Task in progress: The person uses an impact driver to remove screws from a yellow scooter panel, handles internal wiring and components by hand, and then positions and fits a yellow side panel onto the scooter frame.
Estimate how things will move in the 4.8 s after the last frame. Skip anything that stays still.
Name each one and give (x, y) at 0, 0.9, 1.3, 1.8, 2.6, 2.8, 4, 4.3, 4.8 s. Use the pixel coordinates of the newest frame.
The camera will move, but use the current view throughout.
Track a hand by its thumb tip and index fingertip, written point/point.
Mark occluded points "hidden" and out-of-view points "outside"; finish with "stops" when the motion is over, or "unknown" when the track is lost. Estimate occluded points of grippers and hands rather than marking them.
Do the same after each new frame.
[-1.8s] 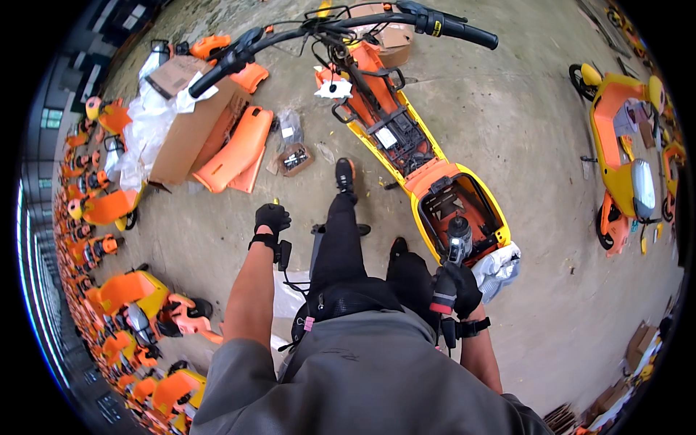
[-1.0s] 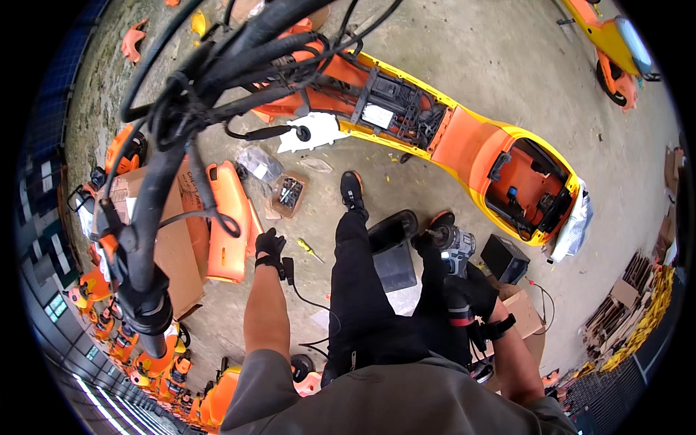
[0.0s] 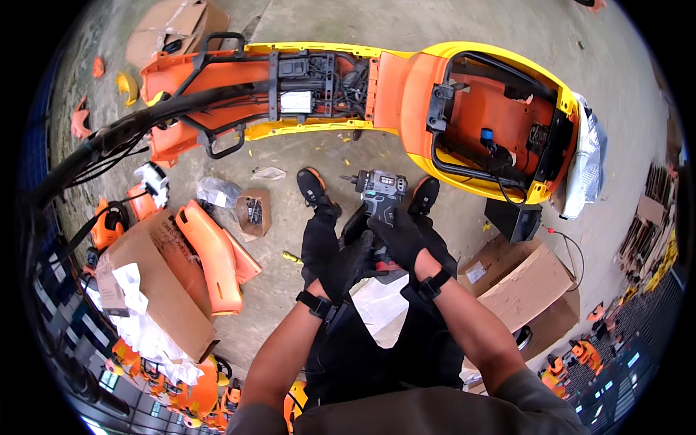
gray cordless impact driver: (380, 201) (394, 220) (426, 229) (481, 254) (477, 256) (487, 260) (536, 225) (596, 196) (560, 214)
left hand: (372, 241)/(376, 232) (398, 272)/(403, 256) (407, 277)/(402, 270) (478, 229)/(485, 196) (466, 194)/(471, 190) (467, 196)/(471, 191) (478, 217)/(483, 193) (474, 217)/(476, 197) (561, 250)/(549, 186)
right hand: (371, 221)/(377, 208) (391, 236)/(383, 231) (422, 243)/(413, 238) (476, 262)/(467, 259) (467, 270)/(463, 267) (470, 279)/(471, 274) (516, 253)/(529, 233) (573, 242)/(574, 226) (578, 259)/(569, 249)

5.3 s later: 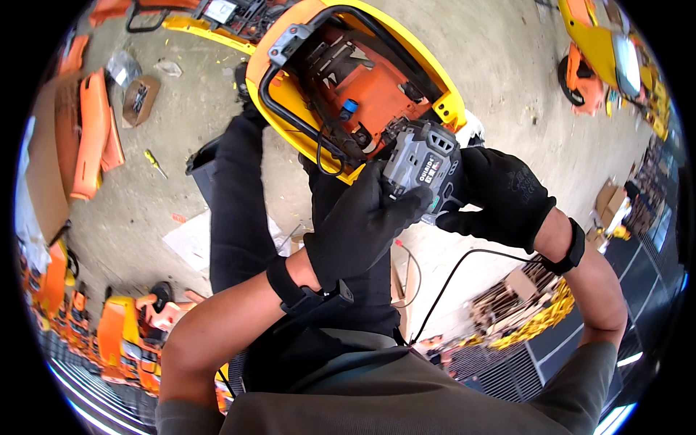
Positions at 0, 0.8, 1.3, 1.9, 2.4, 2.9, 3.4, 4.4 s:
gray cordless impact driver: (426, 169) (364, 84) (352, 96) stops
black cable with blue plug: (349, 109) (349, 109) (349, 109) (349, 109) (313, 134) (276, 163) (243, 192) (275, 144)
left hand: (421, 191)/(419, 160) (357, 192)/(349, 165) (323, 166)/(335, 137) (328, 177)/(341, 147) (368, 200)/(367, 167) (334, 149)/(341, 134) (335, 219)/(339, 202) (351, 162)/(348, 178)
right hand: (448, 217)/(464, 181) (390, 102)/(379, 77) (374, 93)/(363, 85) (364, 90)/(358, 82) (369, 92)/(363, 88) unknown

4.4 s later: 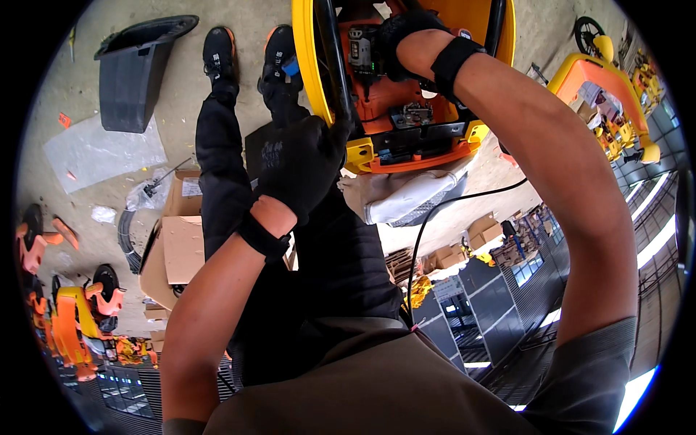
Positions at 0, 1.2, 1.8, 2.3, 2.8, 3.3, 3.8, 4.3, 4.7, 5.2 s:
gray cordless impact driver: (368, 50) (362, 49) (360, 45) (373, 35) (428, 29) (419, 21) (396, 33) (407, 44) stops
left hand: (349, 125)/(329, 141) (344, 122)/(328, 144) (346, 123)/(331, 146) (356, 131)/(337, 146) (387, 112)/(384, 110) (363, 94)/(365, 98) (397, 152)/(403, 142) (390, 153)/(397, 143) (390, 151)/(399, 138) (395, 151)/(399, 139)
right hand: (399, 64)/(390, 44) (392, 45)/(381, 40) (395, 43)/(384, 39) (411, 36)/(403, 29) (475, 76)/(484, 38) (446, 61)/(459, 33) (430, 49)/(422, 31) (429, 62)/(414, 36) (447, 68)/(419, 44) (447, 69)/(420, 43)

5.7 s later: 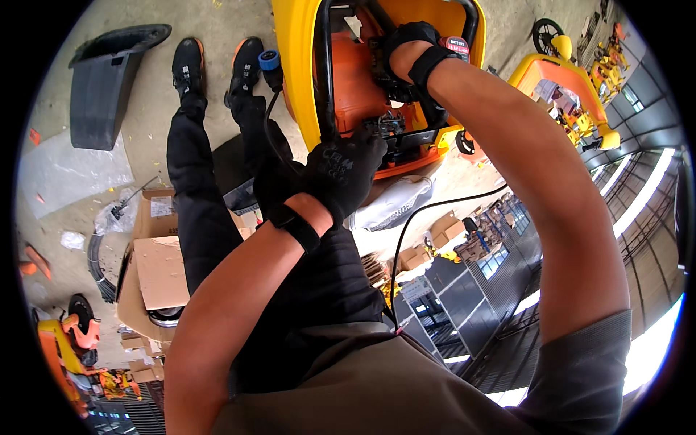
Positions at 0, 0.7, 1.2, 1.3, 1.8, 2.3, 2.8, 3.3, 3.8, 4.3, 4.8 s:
gray cordless impact driver: (382, 60) (387, 61) (389, 60) (388, 59) (389, 63) (390, 63) (392, 66) (393, 61) (390, 57) (391, 49) (384, 43)
left hand: (374, 159)/(377, 149) (373, 162)/(377, 151) (373, 162)/(376, 153) (373, 161)/(375, 153) (374, 159)/(378, 149) (374, 159)/(377, 150) (376, 158)/(377, 151) (376, 157)/(377, 151) (376, 156)/(379, 143) (377, 153)/(379, 144) (353, 149)/(361, 138)
right hand: (414, 73)/(398, 60) (411, 73)/(400, 62) (410, 75)/(402, 59) (409, 77)/(400, 60) (415, 78)/(402, 64) (415, 77)/(405, 63) (408, 75)/(402, 61) (416, 79)/(406, 62) (414, 73)/(405, 62) (412, 51)/(407, 45) (407, 65)/(406, 42)

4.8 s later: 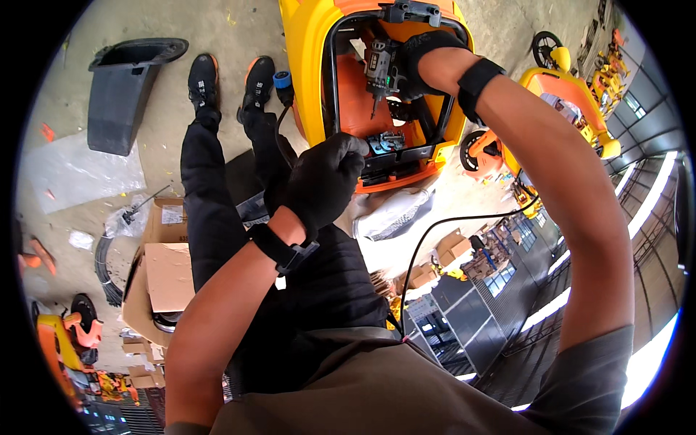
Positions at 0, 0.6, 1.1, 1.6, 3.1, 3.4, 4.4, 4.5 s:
gray cordless impact driver: (385, 65) (467, 107) (453, 159) (452, 181) (273, 132) (207, 49) outside outside
left hand: (357, 163)/(365, 152) (356, 134)/(370, 146) (380, 180)/(379, 184) (346, 175)/(346, 179) unknown
right hand: (406, 86)/(405, 64) (466, 149)/(479, 111) (441, 200)/(460, 171) (425, 221)/(444, 197) (256, 204)/(293, 138) (169, 59)/(218, 56) outside outside

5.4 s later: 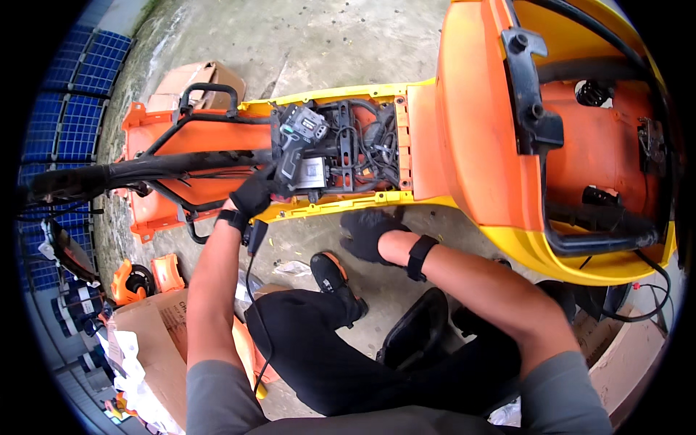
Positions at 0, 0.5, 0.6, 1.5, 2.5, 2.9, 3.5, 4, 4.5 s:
gray cordless impact driver: (298, 139) (300, 141) (295, 141) (293, 138) (292, 153) stops
left hand: (277, 190)/(288, 171) (303, 183)/(290, 168) (301, 182)/(287, 167) (298, 173)/(289, 154) (560, 268)/(589, 244) (562, 262)/(583, 238) (567, 264)/(587, 247) (578, 268)/(599, 248) (577, 270)/(597, 254)
right hand: (347, 243)/(351, 229) (431, 356)/(430, 351) (429, 359)/(429, 356) (416, 332)/(417, 324) (661, 287)/(666, 268) unknown

